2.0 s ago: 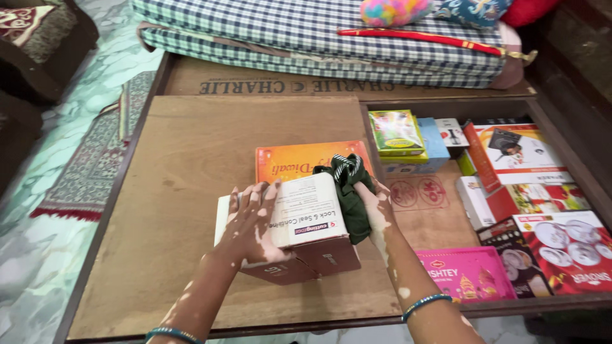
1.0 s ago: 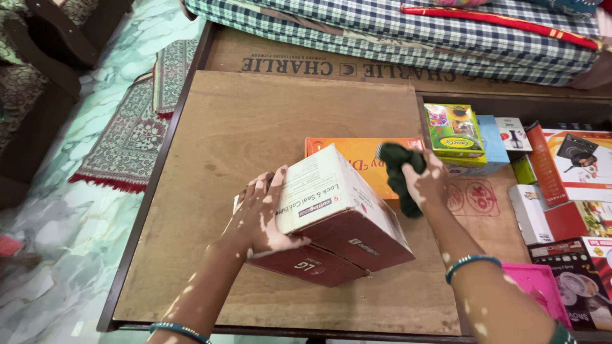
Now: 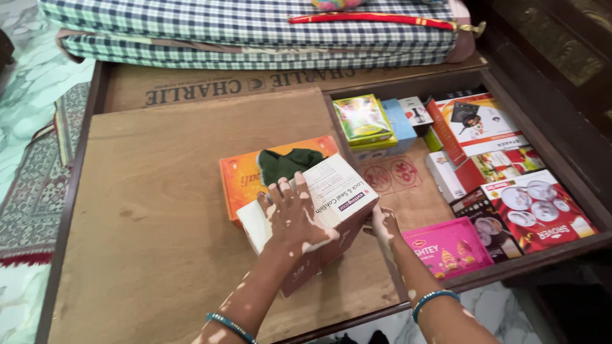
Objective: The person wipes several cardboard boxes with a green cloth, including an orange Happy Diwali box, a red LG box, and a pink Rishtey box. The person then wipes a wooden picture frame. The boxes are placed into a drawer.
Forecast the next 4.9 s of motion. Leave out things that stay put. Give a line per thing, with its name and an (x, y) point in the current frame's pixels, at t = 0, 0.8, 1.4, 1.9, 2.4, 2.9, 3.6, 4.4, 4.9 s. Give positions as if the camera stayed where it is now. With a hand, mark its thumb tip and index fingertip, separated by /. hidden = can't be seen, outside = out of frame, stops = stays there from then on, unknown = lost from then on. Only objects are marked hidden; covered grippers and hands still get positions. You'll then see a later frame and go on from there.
red and white LG box: (316, 220) (409, 174) (436, 165) (427, 198) (409, 202) stops
pink Rishtey box: (446, 250) (446, 250) (446, 250) (446, 250) (446, 250) (446, 250) (441, 226) (441, 238) (431, 241)
left hand: (336, 238)/(294, 174) (423, 169)/(356, 146) (416, 142)/(397, 142) (392, 194)/(394, 199) (371, 215)/(376, 220) (377, 217)/(375, 220) (385, 246)/(375, 253) (387, 264)/(383, 267) (369, 272)/(367, 272)
right hand: (373, 199)/(361, 209) (478, 213)/(476, 218) (504, 183)/(486, 195) (477, 191)/(480, 204) (447, 186)/(453, 190) (443, 196)/(446, 196) (467, 231)/(475, 238) (466, 248)/(480, 235) (458, 240)/(465, 239)

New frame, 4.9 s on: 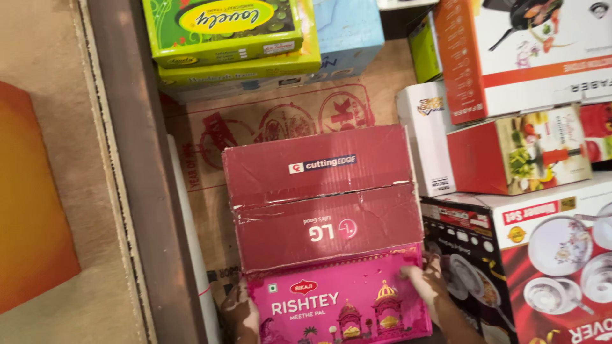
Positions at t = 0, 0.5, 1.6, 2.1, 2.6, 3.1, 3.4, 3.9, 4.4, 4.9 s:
red and white LG box: (322, 197) (322, 197) (322, 197) (320, 142) (324, 189) (341, 232) (352, 254) (360, 258) (349, 253) (327, 250)
pink Rishtey box: (337, 301) (334, 304) (338, 216) (338, 213) (338, 261) (367, 313) (373, 332) (376, 338) (378, 334) (370, 329)
left hand: (241, 284)/(243, 278) (258, 292)/(243, 291) (266, 203)/(203, 192) (309, 126)/(282, 130) (309, 186)/(278, 191) (340, 249)/(300, 239) (348, 271)/(311, 278) (354, 275)/(318, 283) (331, 288)/(311, 263) (316, 280)/(304, 268)
right hand: (403, 271)/(422, 258) (403, 258)/(439, 263) (425, 176)/(456, 166) (336, 127)/(355, 115) (337, 168)/(353, 162) (366, 226)/(377, 214) (370, 254)/(390, 241) (377, 251)/(394, 245) (374, 252)/(393, 234) (340, 255)/(354, 242)

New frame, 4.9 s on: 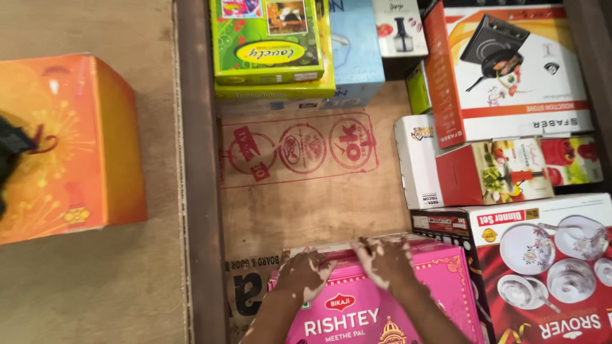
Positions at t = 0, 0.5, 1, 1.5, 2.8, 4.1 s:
dark green cloth: (10, 153) (10, 153) (10, 153) (10, 153) (12, 188) (99, 252)
pink Rishtey box: (378, 311) (380, 294) stops
orange Happy Diwali box: (57, 148) (57, 148) (57, 148) (57, 148) (164, 174) (183, 219)
left hand: (335, 262)/(322, 259) (224, 335)/(233, 311) outside outside outside outside
right hand: (353, 242)/(363, 239) (248, 325)/(254, 306) outside unknown

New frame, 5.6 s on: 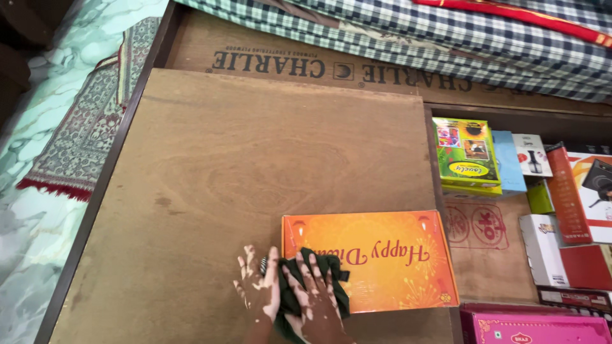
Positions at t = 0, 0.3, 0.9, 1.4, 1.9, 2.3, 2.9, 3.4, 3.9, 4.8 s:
dark green cloth: (312, 291) (358, 274) (414, 260) (419, 220) (310, 222) (305, 216) (424, 208) (459, 247) (463, 291) (471, 254)
orange Happy Diwali box: (368, 262) (364, 261) (359, 258) (366, 255) (372, 248) (373, 249) (372, 250) (367, 249) (368, 254) (370, 258)
left hand: (273, 255)/(252, 246) (317, 262)/(287, 235) (328, 292)/(271, 238) (335, 288)/(278, 239) (339, 284)/(281, 239) (339, 284)/(281, 237) (335, 285)/(276, 233) (332, 283)/(275, 232) (332, 284)/(279, 234) (284, 262)/(278, 278)
right hand: (283, 310)/(284, 264) (343, 289)/(353, 244) (400, 268)/(413, 236) (396, 199)/(416, 194) (298, 210)/(298, 203) (284, 203)/(300, 190) (416, 187)/(428, 192) (464, 227)/(454, 236) (482, 277)/(463, 275) (494, 238)/(484, 239)

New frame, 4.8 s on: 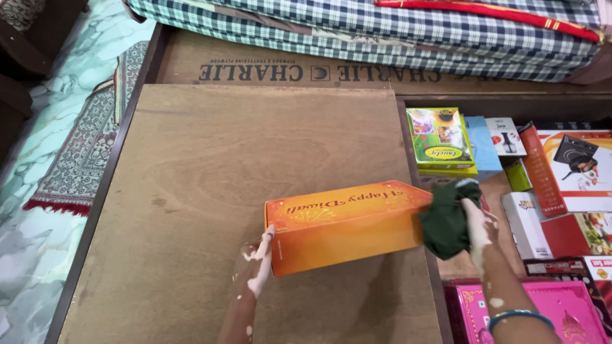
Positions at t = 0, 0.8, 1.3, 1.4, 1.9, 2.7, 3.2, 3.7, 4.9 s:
dark green cloth: (447, 220) (351, 181) (265, 192) (263, 191) (379, 164) (445, 175) (477, 120) (383, 168) (410, 175)
orange Happy Diwali box: (349, 226) (346, 190) (335, 186) (333, 183) (342, 179) (335, 188) (376, 199) (388, 208) (348, 209)
left hand: (269, 232)/(267, 250) (261, 179)/(260, 177) (256, 181)/(260, 179) (253, 180)/(251, 180) (354, 162)/(328, 130) (398, 198)/(397, 142) (416, 197)/(384, 137) (396, 189)/(367, 141) (403, 205)/(385, 140)
right hand: (466, 201)/(460, 205) (336, 187)/(355, 162) (257, 209)/(249, 179) (255, 209)/(245, 184) (370, 164)/(381, 144) (463, 158)/(453, 155) (528, 85)/(531, 71) (379, 145)/(386, 122) (428, 146)/(414, 140)

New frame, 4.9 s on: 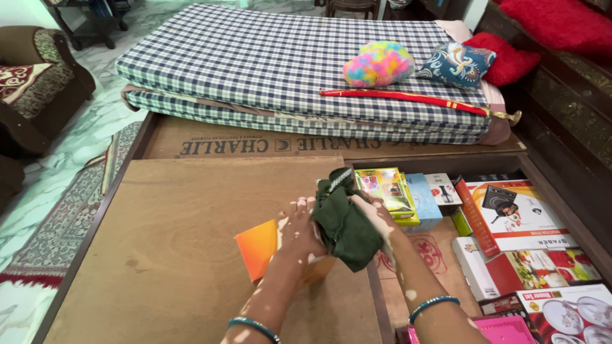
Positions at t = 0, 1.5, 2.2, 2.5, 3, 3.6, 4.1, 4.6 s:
dark green cloth: (344, 222) (337, 238) (319, 220) (334, 238) (361, 266) (300, 215) (302, 257) (294, 215)
orange Happy Diwali box: (292, 250) (272, 252) (286, 255) (282, 251) (280, 247) (285, 262) (270, 248) (278, 251)
left hand: (334, 244)/(317, 195) (282, 222)/(251, 185) (321, 234)/(300, 174) (302, 240)/(285, 198) (303, 218)/(280, 191) (285, 194)/(274, 179) (251, 189)/(244, 184) (269, 197)/(261, 190)
right hand: (353, 198)/(346, 195) (326, 219)/(338, 216) (300, 189)/(299, 197) (314, 212)/(315, 223) (363, 238)/(376, 245) (300, 202)/(295, 197) (302, 244)/(304, 237) (295, 197)/(301, 195)

